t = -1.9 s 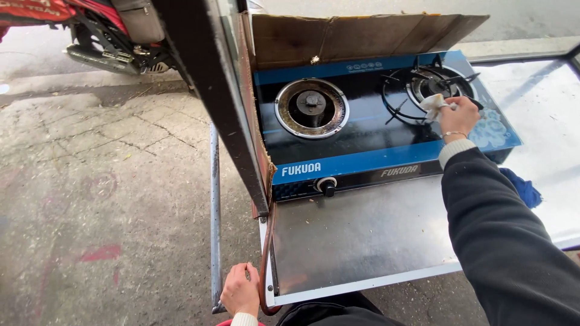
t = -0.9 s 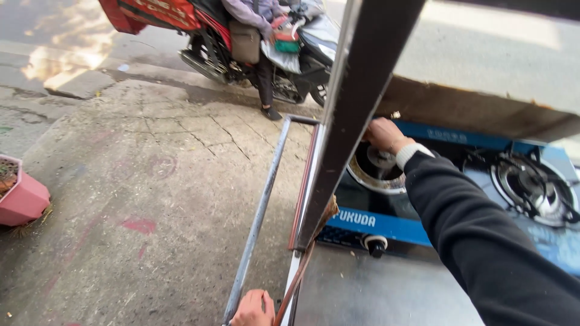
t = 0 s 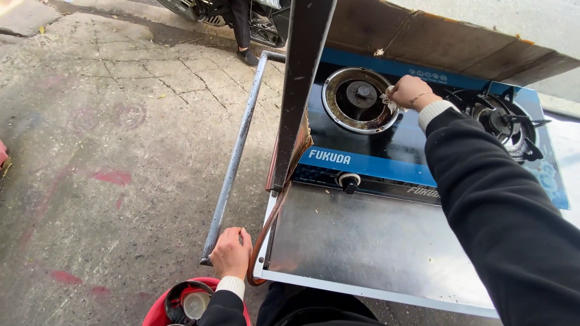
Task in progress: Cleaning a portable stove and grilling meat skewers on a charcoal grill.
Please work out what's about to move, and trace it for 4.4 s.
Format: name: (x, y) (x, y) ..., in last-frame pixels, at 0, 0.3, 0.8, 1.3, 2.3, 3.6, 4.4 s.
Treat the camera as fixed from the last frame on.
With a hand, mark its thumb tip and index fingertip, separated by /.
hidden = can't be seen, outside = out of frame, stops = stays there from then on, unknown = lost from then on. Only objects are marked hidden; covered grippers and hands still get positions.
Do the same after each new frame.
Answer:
crumpled white paper tissue: (390, 99) (395, 92) (384, 92) (386, 99) (362, 125) (382, 124) (353, 126)
right hand: (387, 93)/(391, 100) (412, 72)/(400, 68) (389, 94)/(384, 93) (397, 99)/(395, 106) (360, 133)/(367, 131) (395, 120)/(383, 114) (361, 121)/(362, 124)

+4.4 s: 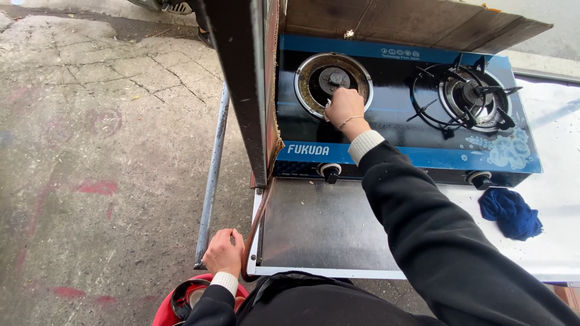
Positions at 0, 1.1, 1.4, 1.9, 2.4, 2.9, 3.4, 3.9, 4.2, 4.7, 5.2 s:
crumpled white paper tissue: (328, 110) (331, 58) (352, 66) (350, 101) (319, 114) (332, 113) (400, 131) (382, 201) (422, 236) (505, 276) (492, 261)
left hand: (232, 232)/(233, 235) (231, 231)/(232, 234) (229, 232)/(231, 237) (230, 230)/(229, 235) (231, 230)/(230, 234) (230, 231)/(231, 234) (231, 227)/(229, 232) (341, 218)/(347, 204) (424, 234)/(423, 229) (493, 262)/(487, 262) (477, 246)/(482, 247)
right hand: (336, 105)/(337, 107) (339, 57)/(328, 55) (357, 62)/(348, 62) (350, 103)/(358, 102) (316, 106)/(320, 111) (328, 107)/(323, 107) (408, 128)/(398, 126) (394, 201)/(379, 195) (431, 234)/(429, 234) (537, 289)/(540, 269) (503, 254)/(507, 252)

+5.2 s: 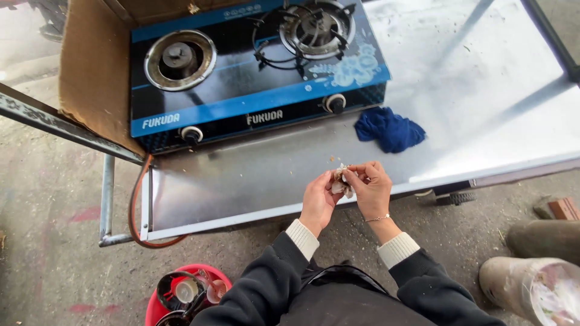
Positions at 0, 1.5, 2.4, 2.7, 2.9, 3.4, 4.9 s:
crumpled white paper tissue: (343, 181) (253, 157) (230, 179) (264, 152) (259, 118) (285, 31) (307, 10)
black burner grate: (285, 38) (256, 18) (178, 61) (183, 63) stops
black burner grate: (318, 25) (318, 25) (318, 25) (318, 25) (322, 34) (355, 1) (440, 89)
left hand: (329, 172)/(338, 171) (252, 155)/(247, 153) (230, 175)/(227, 173) (265, 150)/(259, 145) (261, 115)/(254, 110) (288, 33)/(284, 26) (308, 4)/(306, 3)
right hand: (346, 171)/(350, 168) outside/(287, 7) (204, 58)/(216, 70) (257, 52)/(258, 53) (332, 43)/(341, 36) (383, 9)/(387, 10) (460, 113)/(456, 117)

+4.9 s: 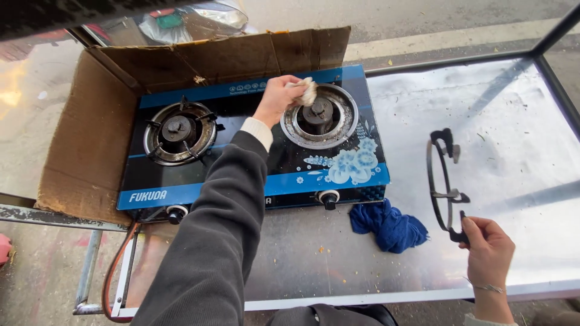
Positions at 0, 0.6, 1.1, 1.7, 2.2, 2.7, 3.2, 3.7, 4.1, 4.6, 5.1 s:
crumpled white paper tissue: (306, 91) (362, 126) (410, 155) (356, 114) (366, 84) (381, 83) (370, 107) (297, 146) (362, 134) (338, 158) (278, 113)
black burner grate: (446, 186) (448, 178) (478, 167) (468, 184) (477, 208) (498, 219) (492, 215) (469, 200) (458, 204) (462, 189) (471, 190)
left hand: (307, 87)/(305, 85) (337, 138)/(333, 140) (409, 156)/(412, 154) (350, 115)/(354, 122) (358, 86)/(361, 95) (373, 83)/(380, 89) (358, 110)/(368, 110) (288, 152)/(294, 143) (342, 136)/(359, 132) (324, 170)/(336, 157) (268, 118)/(277, 109)
right hand: (466, 220)/(463, 223) (353, 194)/(368, 187) (356, 218)/(368, 198) (476, 218)/(472, 222) (489, 240)/(483, 243) (508, 252)/(503, 256) (505, 254)/(499, 255) (483, 240)/(479, 242) (477, 244)/(473, 246) (481, 228)/(477, 229) (499, 227)/(495, 231)

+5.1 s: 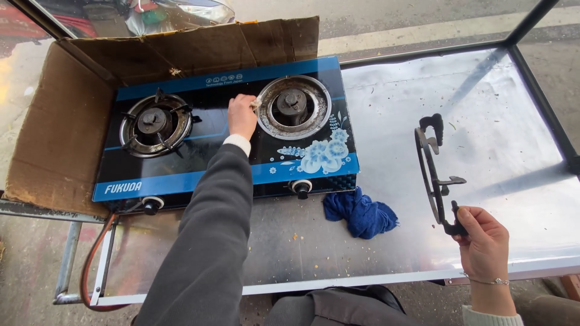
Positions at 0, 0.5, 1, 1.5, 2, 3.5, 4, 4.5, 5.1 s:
crumpled white paper tissue: (256, 103) (343, 108) (344, 138) (286, 180) (186, 185) (301, 212) (340, 202) (253, 265) (215, 272)
black burner grate: (435, 176) (454, 173) (452, 169) (290, 92) (289, 108) (295, 135) (295, 135) (295, 135) hidden
blue cloth: (360, 213) (360, 213) (360, 213) (360, 213) (360, 213) (360, 213) (360, 213) (354, 222) (295, 230)
left hand: (245, 108)/(254, 99) (336, 112)/(344, 103) (330, 146)/(347, 144) (275, 183)/(286, 181) (185, 190)/(184, 181) (296, 213)/(302, 212) (335, 209)/(336, 203) (252, 269)/(255, 267) (217, 275)/(210, 270)
right hand: (461, 211)/(458, 215) (473, 210)/(471, 213) (475, 206)/(472, 209) (319, 98)/(320, 98) (312, 116)/(315, 114) (403, 315)/(398, 307) (385, 269)/(378, 275) (362, 221)/(358, 212) (289, 257)/(279, 244)

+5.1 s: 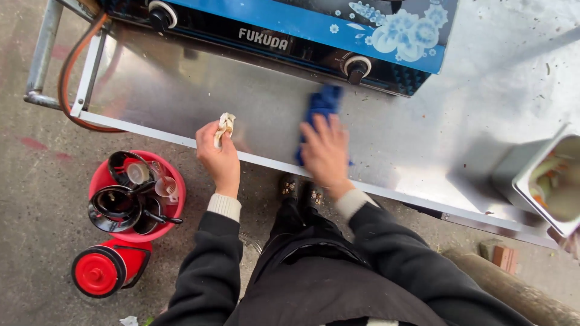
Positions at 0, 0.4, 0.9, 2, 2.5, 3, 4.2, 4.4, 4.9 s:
crumpled white paper tissue: (224, 128) (260, 121) (280, 117) (282, 159) (269, 219) (326, 245) hidden hidden hidden
blue cloth: (323, 118) (435, 242) (447, 217) (385, 142) (385, 142) (385, 142) hidden hidden hidden
left hand: (225, 132)/(220, 123) (258, 125)/(258, 116) (277, 124)/(276, 115) (279, 169)/(280, 154) (268, 222)/(265, 216) (317, 257)/(323, 247) (198, 290)/(201, 293) (170, 275)/(176, 275) (172, 211)/(176, 211)
right hand: (306, 143)/(302, 125) (442, 232)/(443, 220) (483, 198)/(482, 191) (330, 166)/(325, 163) (273, 232)/(276, 228) (323, 252)/(325, 248) (331, 244)/(322, 243) (265, 230)/(276, 230) (188, 179)/(188, 175)

